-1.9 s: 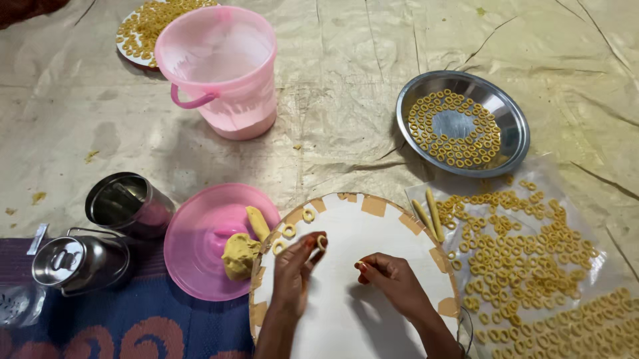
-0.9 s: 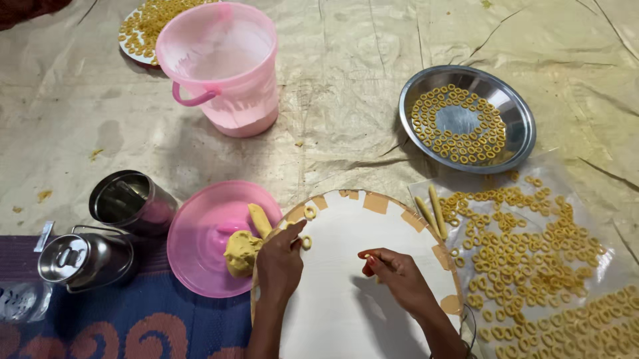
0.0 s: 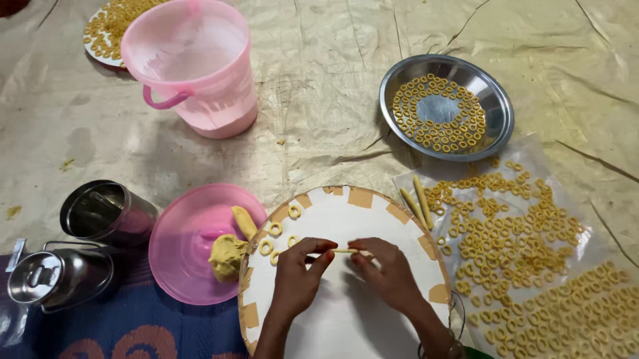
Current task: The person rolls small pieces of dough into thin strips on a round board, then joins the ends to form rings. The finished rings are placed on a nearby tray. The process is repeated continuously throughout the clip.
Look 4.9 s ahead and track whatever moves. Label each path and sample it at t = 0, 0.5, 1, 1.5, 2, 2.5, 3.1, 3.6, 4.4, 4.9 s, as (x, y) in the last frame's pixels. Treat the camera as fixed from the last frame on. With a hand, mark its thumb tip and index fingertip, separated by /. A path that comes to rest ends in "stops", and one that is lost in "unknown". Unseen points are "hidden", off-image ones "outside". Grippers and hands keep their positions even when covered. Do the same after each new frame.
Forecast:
thin dough strip: (344, 250) (352, 253) (342, 249) (347, 250) (353, 251) (359, 252) (355, 257) (354, 257) (360, 254) (355, 252)
small dough ring: hidden hidden hidden (344, 251) (344, 259) (333, 244) (321, 239) (310, 234) stops
left hand: (330, 253)/(333, 246) (343, 264)/(346, 267) (334, 252)/(344, 254) (339, 261)/(345, 249) (333, 268)/(342, 258) (330, 249)/(334, 246) (311, 246)/(320, 248) (303, 238)/(312, 235) (313, 244)/(313, 237) (352, 262)/(355, 251)
right hand: (354, 257)/(353, 249) (362, 253)/(355, 240) (349, 264)/(344, 259) (351, 267)/(343, 265) (349, 275)/(343, 271) (363, 258)/(357, 256) (357, 261)/(350, 260) (356, 261)/(350, 259) (361, 255)/(350, 250) (360, 262)/(352, 238)

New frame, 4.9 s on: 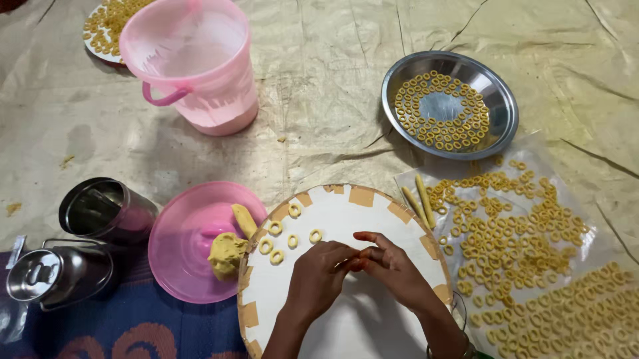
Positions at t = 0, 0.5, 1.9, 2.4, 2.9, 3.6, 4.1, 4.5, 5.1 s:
small dough ring: hidden hidden (350, 253) (339, 242) (325, 244) (318, 241) (349, 253) (350, 260) hidden
left hand: (354, 263)/(357, 252) (344, 257)/(346, 244) (347, 263)/(349, 251) (339, 252)/(341, 242) (325, 249)/(329, 250) (307, 237)/(322, 233) (341, 251)/(351, 257) (343, 254)/(345, 249) (247, 232)/(249, 221)
right hand: (362, 264)/(354, 239) (362, 261)/(360, 255) (359, 266)/(351, 268) (372, 255)/(363, 253) (360, 259)/(352, 259) (359, 259)/(353, 248) (354, 259)/(345, 245) (362, 250)/(348, 245) (346, 222)/(340, 208)

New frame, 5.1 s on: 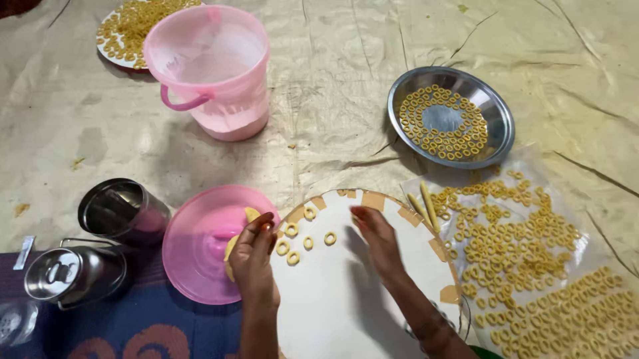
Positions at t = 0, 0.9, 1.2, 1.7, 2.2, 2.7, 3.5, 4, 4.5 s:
thick dough stick: (417, 207) (417, 207) (417, 207) (418, 203) (399, 229) (343, 273) (378, 317) (365, 326) hidden
left hand: (267, 229)/(268, 218) (334, 248)/(331, 236) (368, 278)/(363, 233) (374, 297)/(364, 227) (324, 262)/(302, 220) (326, 266)/(308, 228) (306, 265)/(294, 237) (307, 271)/(301, 251) (313, 257)/(307, 241)
right hand: (359, 222)/(353, 209) (464, 241)/(466, 237) (427, 223)/(428, 219) (411, 214)/(412, 215) (399, 239)/(401, 226) (348, 277)/(359, 246) (333, 293)/(344, 260) (355, 311)/(353, 294) (358, 268)/(368, 241)

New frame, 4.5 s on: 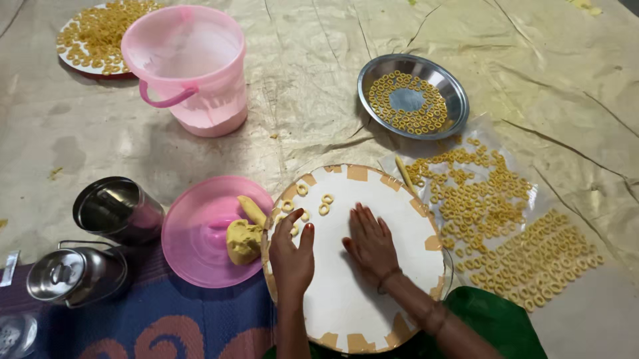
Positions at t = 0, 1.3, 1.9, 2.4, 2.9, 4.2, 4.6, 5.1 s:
thick dough stick: hidden hidden (356, 211) (353, 233) (367, 245) (363, 231) (371, 230) (358, 201)
left hand: (309, 227)/(301, 213) (326, 275)/(308, 263) stops
right hand: (348, 238)/(355, 213) (349, 204)/(359, 178) (354, 188)/(372, 168) (343, 237)/(362, 210) (351, 250)/(356, 221) (356, 247)/(364, 237) (374, 229)/(377, 225) (362, 189)/(375, 184)

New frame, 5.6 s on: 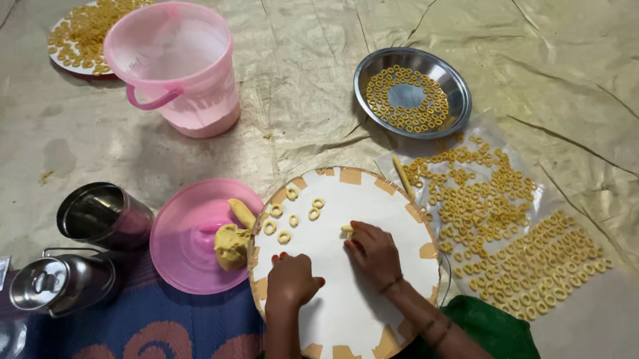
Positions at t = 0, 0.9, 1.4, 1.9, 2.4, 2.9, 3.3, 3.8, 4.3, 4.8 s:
thick dough stick: (347, 230) (359, 239) (366, 245) (354, 239) (342, 235) (355, 260) (340, 228) (358, 290) (342, 226) (351, 286)
left hand: (321, 282)/(304, 273) (322, 282)/(305, 268) (325, 283)/(308, 269) (320, 282)/(308, 272) (320, 283)/(308, 273) (320, 282)/(305, 272) (316, 279)/(303, 272) (307, 268)/(303, 266) stops
right hand: (347, 244)/(351, 234) (343, 166)/(358, 142) (332, 284)/(346, 244) (330, 187)/(350, 161) (332, 247)/(349, 215) (341, 287)/(348, 255) (336, 199)/(352, 175) (336, 324)/(343, 285) (340, 195)/(351, 170) (352, 318)/(359, 275)

